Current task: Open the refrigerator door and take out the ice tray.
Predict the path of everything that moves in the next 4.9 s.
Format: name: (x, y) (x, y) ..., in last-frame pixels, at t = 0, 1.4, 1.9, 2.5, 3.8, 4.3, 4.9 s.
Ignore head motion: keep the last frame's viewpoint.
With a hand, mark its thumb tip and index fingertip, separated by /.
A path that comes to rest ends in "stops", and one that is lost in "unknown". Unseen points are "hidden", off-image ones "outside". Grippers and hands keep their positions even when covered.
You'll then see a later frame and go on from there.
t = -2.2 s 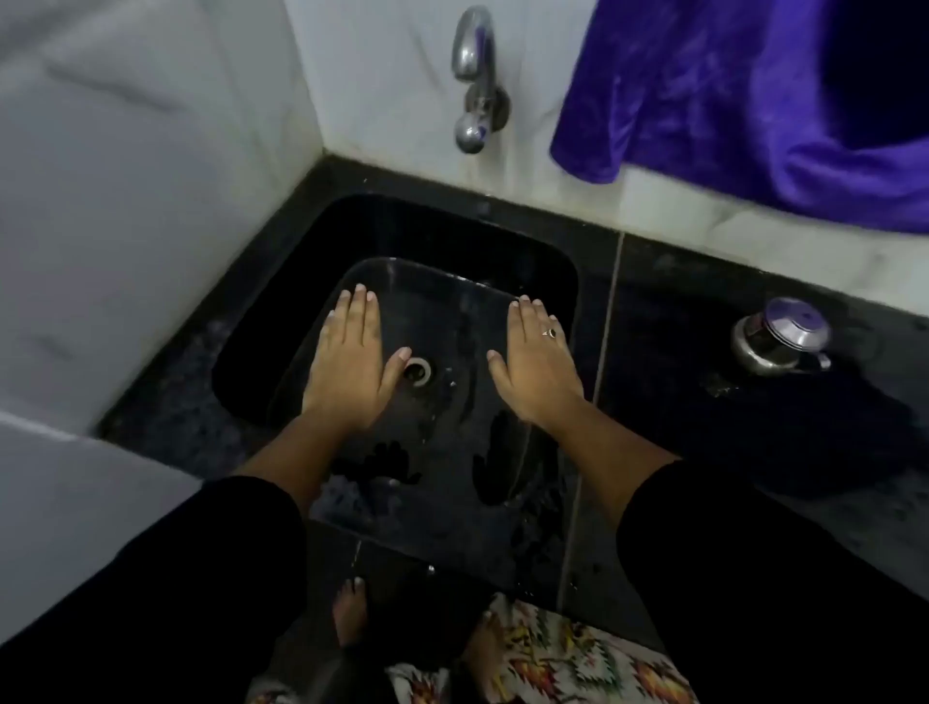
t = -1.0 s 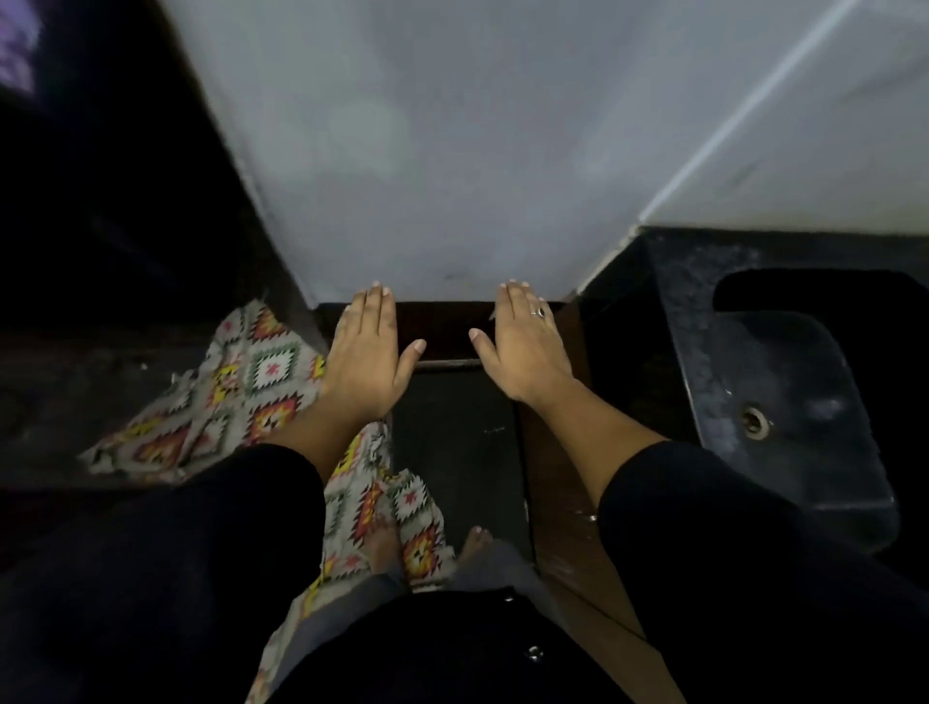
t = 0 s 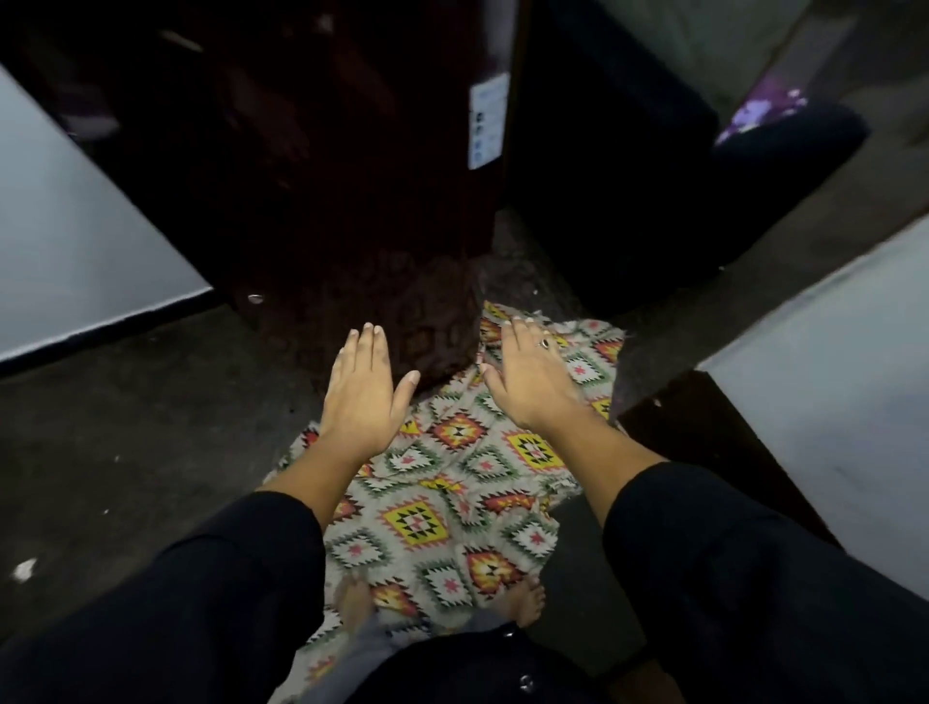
maroon refrigerator door: (334, 174) (290, 150) (298, 172) (327, 247) (575, 303) (604, 280) (584, 289)
left hand: (412, 370)/(372, 330) (0, 21)/outside outside (138, 261)/(109, 118) (807, 323)/(839, 190) (905, 280)/(924, 152) (803, 270)/(823, 145)
right hand: (486, 359)/(510, 320) (78, 102)/(92, 152) (97, 132)/(100, 188) (306, 256)/(325, 313) outside outside outside

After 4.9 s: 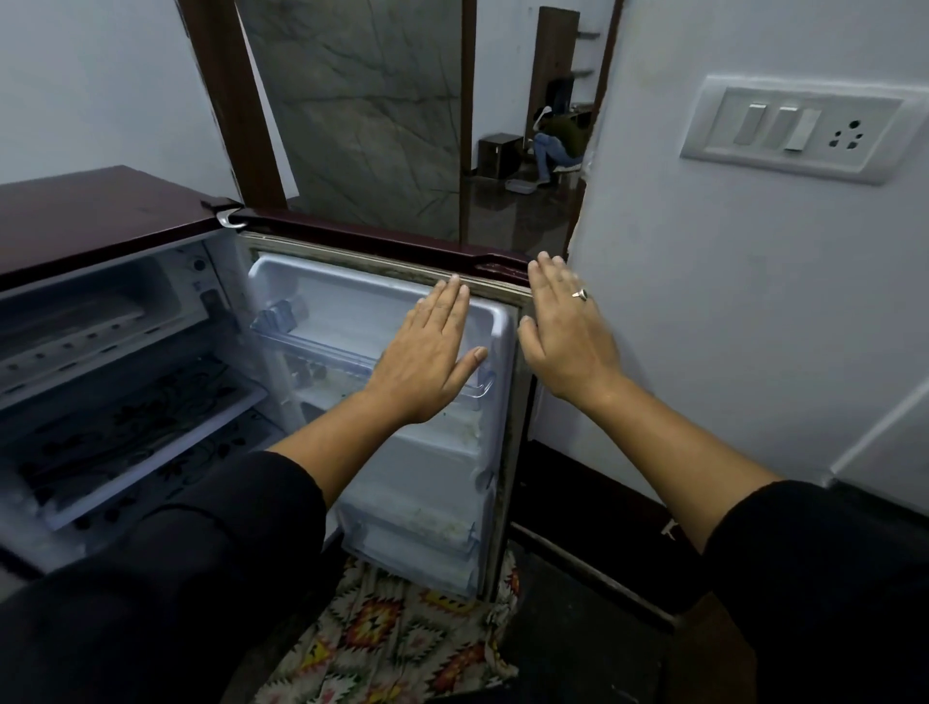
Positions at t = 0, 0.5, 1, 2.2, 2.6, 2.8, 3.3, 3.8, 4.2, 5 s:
maroon refrigerator door: (395, 414) (420, 368) stops
white plastic ice tray: (65, 325) (65, 325) (65, 325) (65, 325) (70, 340) (75, 345) (115, 371) (144, 452) (162, 518) (391, 500)
left hand: (476, 348)/(454, 292) (252, 411)/(229, 359) (85, 419)/(44, 384) (28, 355)/outside outside outside outside outside/(10, 459) outside/(9, 531) (292, 454)/(311, 467)
right hand: (524, 321)/(533, 270) (309, 394)/(322, 341) (164, 396)/(166, 357) (121, 323)/(131, 300) (135, 307)/(147, 324) (153, 309)/(154, 321) (170, 318)/(162, 334) (194, 383)/(184, 415) (218, 447)/(200, 479) (476, 458)/(452, 483)

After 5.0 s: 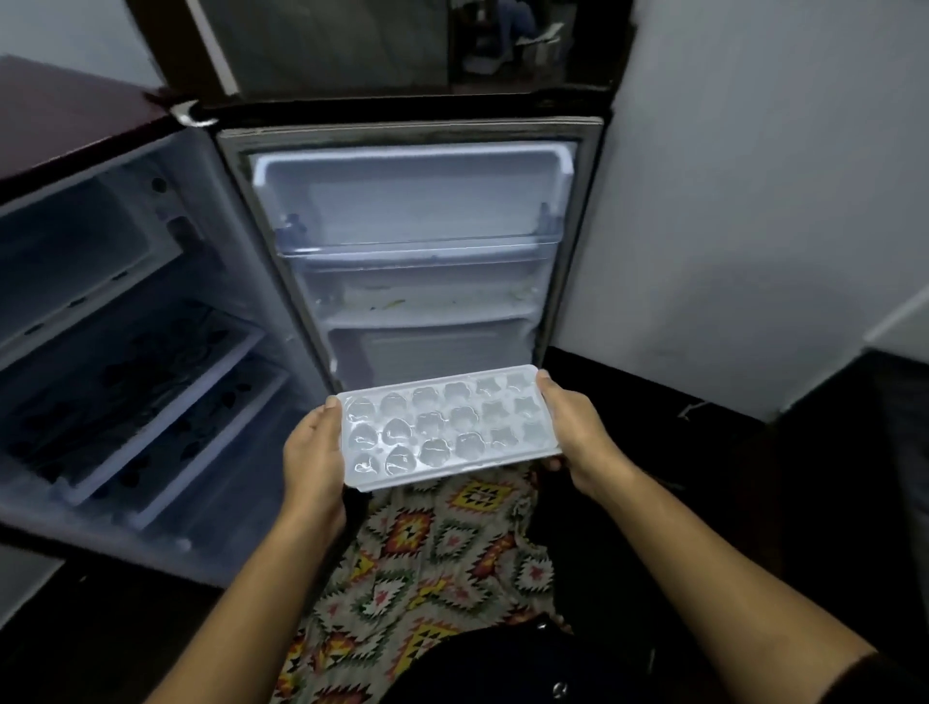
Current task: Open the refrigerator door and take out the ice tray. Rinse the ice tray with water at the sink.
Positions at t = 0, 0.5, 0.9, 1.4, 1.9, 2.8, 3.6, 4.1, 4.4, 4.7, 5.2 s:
white plastic ice tray: (447, 427) (661, 373) (829, 367) outside outside outside outside outside outside outside outside
left hand: (346, 397)/(366, 407) (578, 320)/(591, 333) (744, 300)/(752, 315) outside outside outside outside outside outside outside outside
right hand: (543, 374)/(519, 402) (761, 351)/(724, 376) outside/(904, 387) outside outside outside outside outside outside outside outside

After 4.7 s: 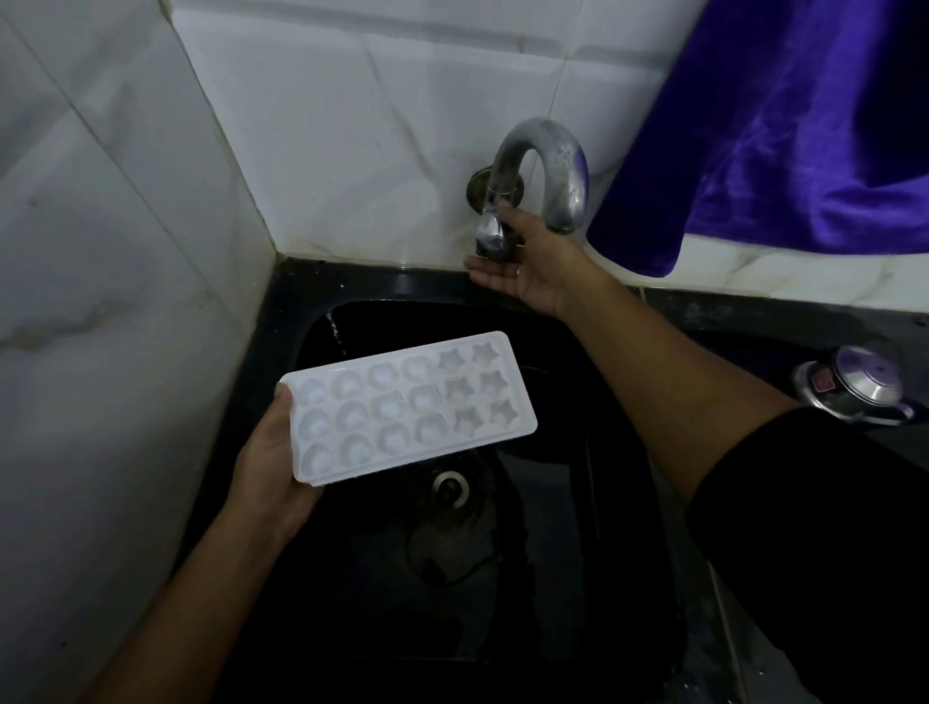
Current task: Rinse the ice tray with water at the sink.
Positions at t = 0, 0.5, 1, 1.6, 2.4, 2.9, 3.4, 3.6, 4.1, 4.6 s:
white plastic ice tray: (408, 408) (418, 410) (423, 401) (448, 392) (522, 372) (572, 375) (572, 345) (559, 339) (496, 347) (430, 349)
left hand: (290, 381)/(350, 382) (300, 388)/(363, 387) (301, 381)/(360, 380) (330, 357)/(381, 356) (409, 326)/(454, 335) (463, 323)/(506, 336) (462, 294)/(508, 308) (447, 291)/(494, 305) (380, 308)/(431, 316) (308, 318)/(372, 319)
right hand: (497, 215)/(488, 231) (481, 204)/(490, 223) (525, 328)/(500, 346) (555, 374)/(528, 376) (632, 364)/(603, 361) (681, 375)/(651, 371) (678, 344)/(654, 343) (661, 336)/(634, 334) (599, 335)/(574, 334) (530, 331)/(505, 334)

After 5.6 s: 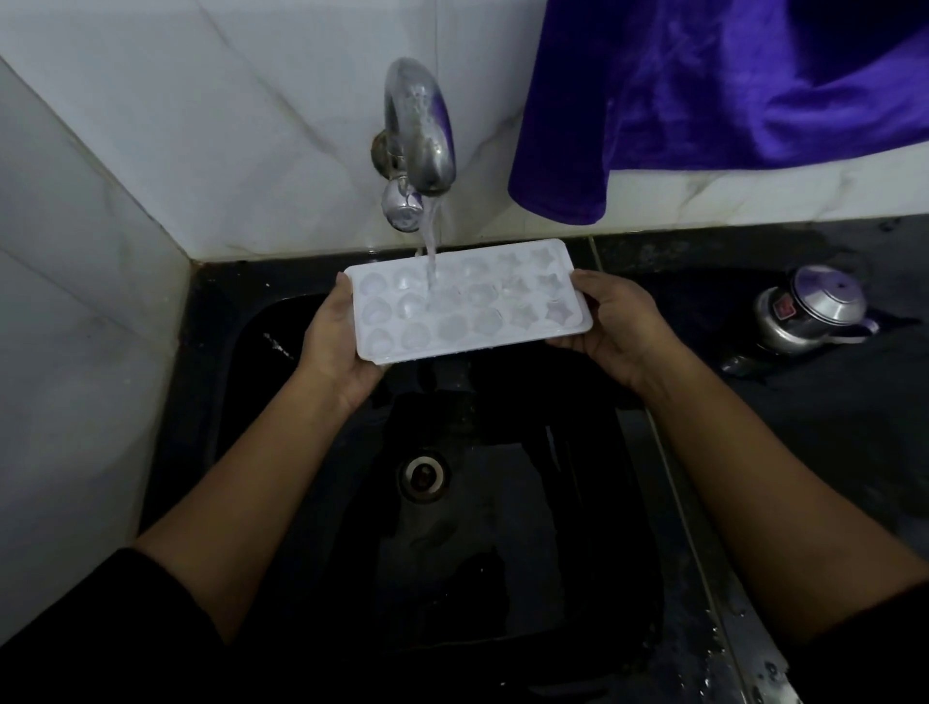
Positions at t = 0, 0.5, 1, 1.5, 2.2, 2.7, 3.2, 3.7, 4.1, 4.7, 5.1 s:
white plastic ice tray: (466, 300) (525, 306) (430, 350) (359, 385) (352, 422) (369, 475) (379, 507) (376, 510) (372, 515) stops
left hand: (344, 274)/(396, 279) (407, 276)/(452, 282) (300, 330)/(354, 328) (222, 382)/(282, 375) (206, 421)/(271, 408) (226, 460)/(296, 444) (233, 490)/(287, 469) (229, 494)/(279, 473) (234, 494)/(285, 468) (236, 484)/(288, 472) (230, 480)/(276, 479)
right hand: (571, 274)/(548, 279) (631, 289)/(603, 291) (539, 316)/(512, 323) (424, 188)/(420, 219) (478, 301)/(469, 318) (490, 431)/(478, 444) (449, 478)/(464, 431) (441, 495)/(459, 442) (452, 480)/(464, 441) (451, 464)/(466, 434) (443, 464)/(462, 435)

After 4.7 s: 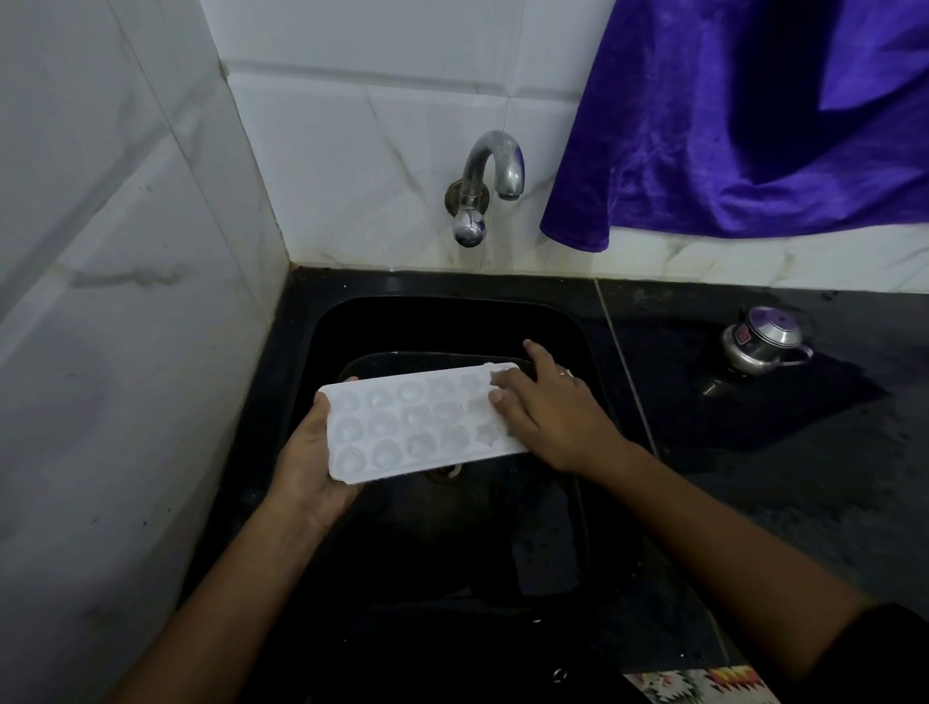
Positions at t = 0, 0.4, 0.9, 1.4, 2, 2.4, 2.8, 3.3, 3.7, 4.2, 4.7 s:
white plastic ice tray: (428, 422) (434, 422) (430, 414) (429, 413) (433, 415) (431, 416) (443, 418) (435, 418) (442, 418) (438, 418) (450, 419)
right hand: (493, 390)/(501, 384) (487, 392)/(497, 385) (496, 383)/(500, 374) (487, 391)/(494, 375) (492, 390)/(497, 375) (500, 382)/(500, 374) (498, 386)/(505, 380) (507, 381)/(504, 374) (501, 374)/(504, 380) (508, 379)/(506, 380) (488, 383)/(487, 385)

